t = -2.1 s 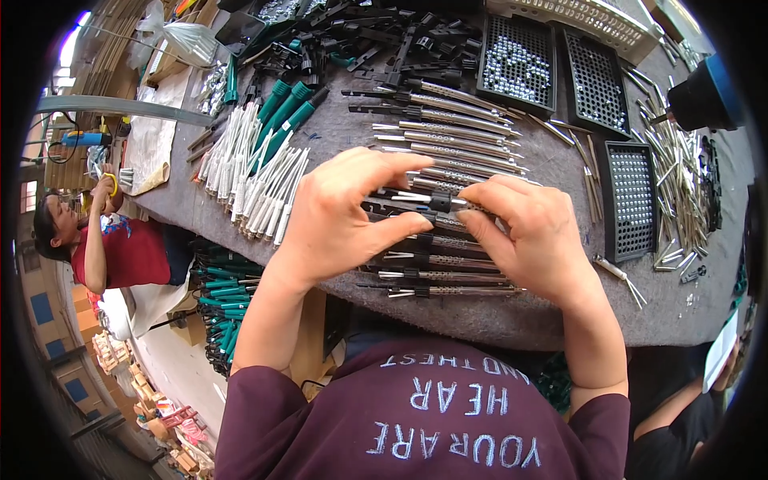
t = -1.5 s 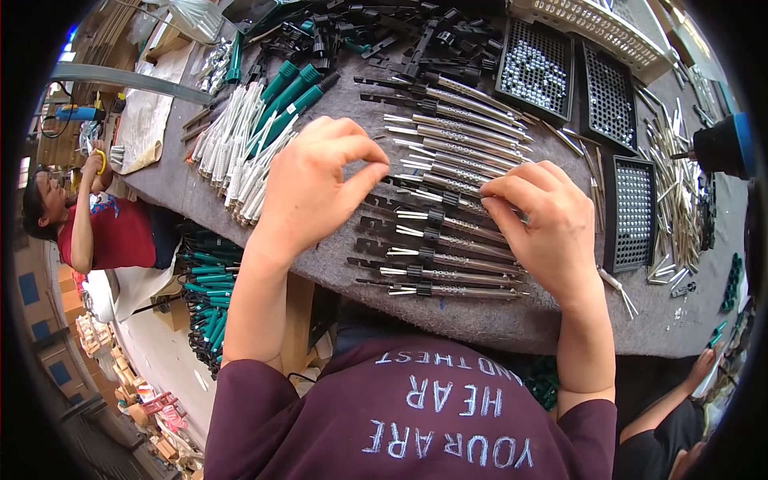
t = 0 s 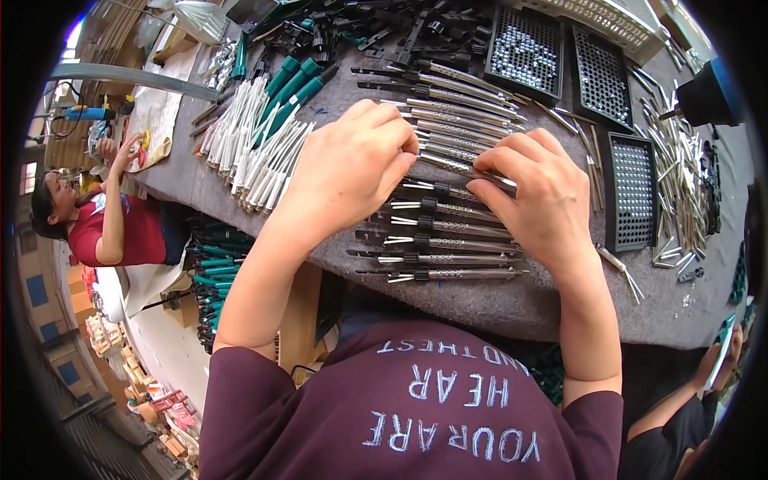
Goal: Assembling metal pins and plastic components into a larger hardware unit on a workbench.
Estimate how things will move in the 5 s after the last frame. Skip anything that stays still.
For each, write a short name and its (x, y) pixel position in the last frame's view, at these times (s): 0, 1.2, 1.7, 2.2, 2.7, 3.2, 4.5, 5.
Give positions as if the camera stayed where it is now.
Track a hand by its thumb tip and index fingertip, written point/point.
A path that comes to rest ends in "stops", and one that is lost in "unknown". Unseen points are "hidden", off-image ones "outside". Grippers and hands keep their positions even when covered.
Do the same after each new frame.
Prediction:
perforated metal tube with white wires: (478, 173) (492, 176) (496, 180) (518, 157) (516, 156) (507, 166) (499, 173) (502, 174)
black plastic holder: hidden hidden hidden (353, 31) (355, 40) (378, 132) (405, 148) (410, 145)
left hand: (407, 155)/(402, 147) (444, 174)/(454, 149) (442, 178)/(458, 147) (345, 35)/(352, 22) (373, 51)/(366, 29) (387, 146)/(394, 114) (399, 162)/(412, 129) (411, 163)/(415, 126)
right hand: (482, 180)/(490, 172) (473, 182)/(475, 168) (478, 182)/(478, 168) (496, 157)/(499, 147) (496, 156)/(500, 144) (486, 169)/(489, 153) (480, 176)/(483, 163) (484, 177)/(486, 160)

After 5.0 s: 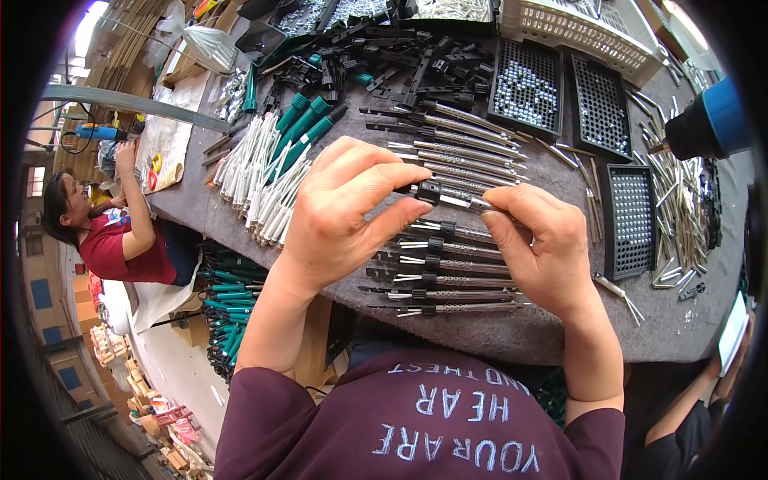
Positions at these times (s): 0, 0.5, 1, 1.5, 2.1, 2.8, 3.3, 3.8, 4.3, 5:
perforated metal tube with white wires: (504, 215) (503, 212) (499, 216) (494, 221) (492, 222) (486, 229) (480, 227) (482, 226) (479, 219) (479, 219)
black plastic holder: (418, 191) (427, 201) (419, 194) (427, 204) (430, 210) (434, 221) (429, 220) (432, 218) (429, 211) (429, 211)
perforated metal tube with white wires: (472, 198) (472, 198) (472, 198) (472, 198) (472, 198) (472, 198) (472, 198) (472, 198) (472, 198) (498, 195)
left hand: (418, 206)/(422, 172) (431, 218)/(432, 185) (427, 213)/(426, 180) (426, 220)/(433, 188) (431, 226)/(438, 193) (433, 232)/(441, 206) (430, 231)/(434, 207) (435, 228)/(441, 207) (404, 191)/(405, 179) (425, 181)/(421, 176)
right hand: (487, 218)/(488, 201) (487, 217)/(488, 200) (483, 221)/(485, 207) (478, 226)/(481, 212) (477, 227)/(481, 216) (470, 233)/(476, 223) (479, 239)/(482, 221) (504, 212)/(508, 199) (497, 208)/(505, 202) (496, 206)/(501, 194)

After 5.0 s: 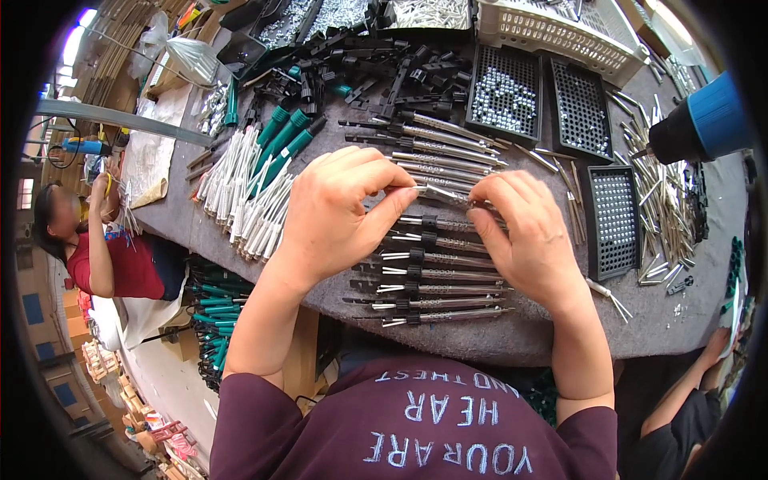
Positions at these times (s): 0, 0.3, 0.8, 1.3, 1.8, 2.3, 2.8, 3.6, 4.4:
perforated metal tube with white wires: (478, 203) (473, 214) (476, 227) (485, 217) (498, 201) (508, 194) (532, 159) (528, 163) (515, 204)
black plastic holder: hidden hidden hidden hidden hidden hidden hidden (404, 118) (406, 161)
left hand: (404, 192)/(400, 187) (419, 210)/(420, 196) (431, 227)/(433, 209) (433, 204)/(442, 156) (367, 78)/(354, 73) (361, 68)/(349, 59) (386, 46)/(382, 29) (423, 130)/(425, 111) (413, 174)/(416, 148)
right hand: (476, 214)/(480, 201) (462, 222)/(464, 203) (458, 231)/(463, 217) (468, 220)/(469, 206) (481, 202)/(483, 191) (502, 196)/(499, 184) (536, 178)/(532, 166) (535, 183)/(529, 170) (497, 203)/(500, 188)

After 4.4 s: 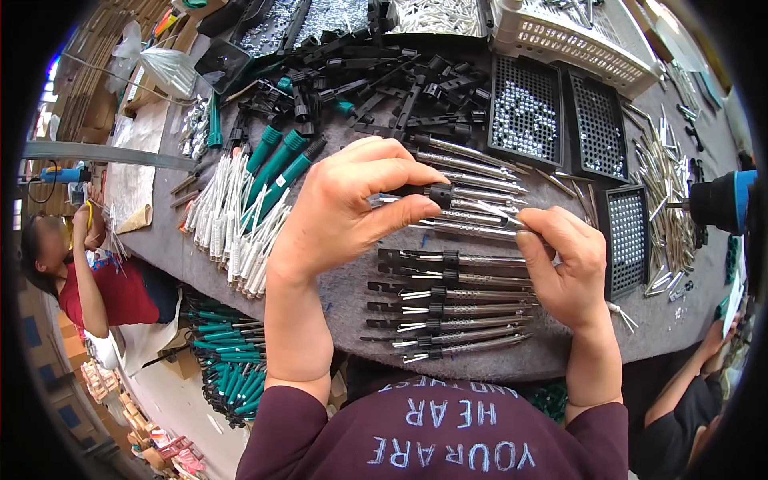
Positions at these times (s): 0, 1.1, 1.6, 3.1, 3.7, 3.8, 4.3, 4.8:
perforated metal tube with white wires: (535, 234) (519, 243) (528, 235) (525, 242) (539, 237) (538, 237) (543, 237) (538, 242)
black plastic holder: (425, 194) (447, 215) (448, 211) (469, 224) (460, 209) (462, 212) (457, 206) (464, 210)
left hand: (433, 209)/(436, 179) (446, 232)/(464, 194) (446, 231)/(462, 193) (464, 241)/(480, 205) (460, 231)/(463, 193) (461, 234)/(464, 194) (455, 229)/(461, 189) (462, 235)/(470, 197)
right hand: (518, 233)/(521, 219) (506, 243)/(509, 230) (512, 239)/(515, 226) (511, 243)/(513, 229) (522, 236)/(522, 222) (521, 238)/(520, 224) (524, 237)/(520, 229) (519, 244)/(517, 235)

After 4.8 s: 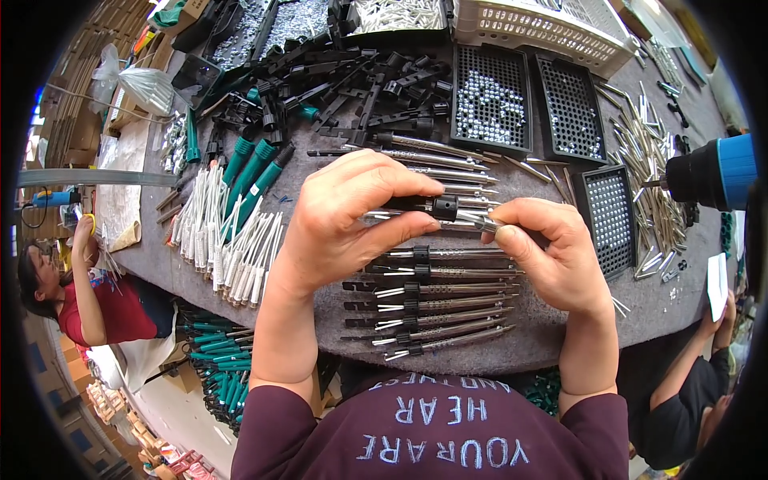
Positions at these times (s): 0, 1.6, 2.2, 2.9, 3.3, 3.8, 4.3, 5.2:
perforated metal tube with white wires: (511, 232) (502, 233) (495, 231) (487, 232) (487, 232) (488, 234) (490, 233) (462, 238)
black plastic holder: (427, 205) (435, 223) (441, 221) (442, 223) (443, 223) (449, 226) (447, 225) (414, 237)
left hand: (429, 230)/(432, 191) (432, 244)/(436, 207) (436, 241)/(443, 204) (433, 234)/(442, 208) (435, 235)/(444, 209) (440, 236)/(448, 213) (438, 233)/(444, 211) (372, 222)/(372, 208)

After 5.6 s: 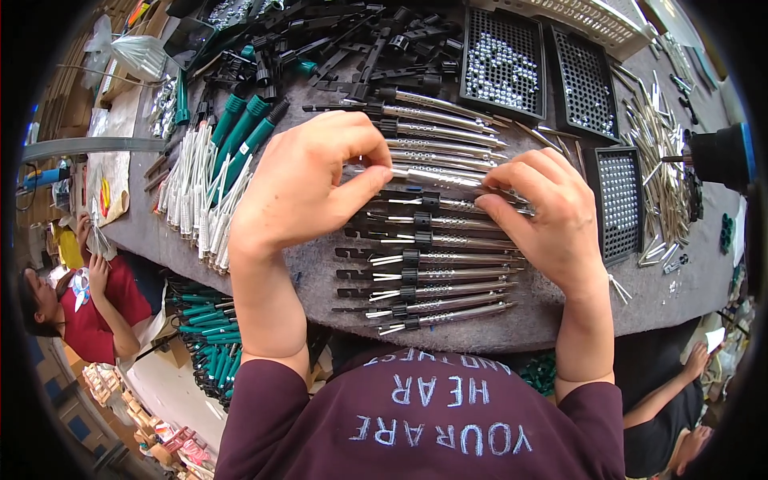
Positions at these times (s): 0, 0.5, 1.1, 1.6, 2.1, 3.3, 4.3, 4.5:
perforated metal tube with white wires: (462, 182) (495, 180) (476, 204) (479, 200) (478, 200) (481, 194) (485, 200) (485, 200)
left hand: (381, 171)/(377, 164) (422, 184)/(416, 157) (407, 200)/(404, 188) (407, 191)/(405, 178) (410, 192)/(405, 184) (433, 189)/(440, 167) (441, 194)/(443, 175) (441, 194)/(445, 176)
right hand: (490, 197)/(500, 187) (478, 194)/(483, 168) (465, 212)/(471, 194) (464, 209)/(472, 190) (465, 207)/(470, 194) (466, 202)/(475, 185) (468, 204)/(468, 190) (468, 207)/(467, 192)

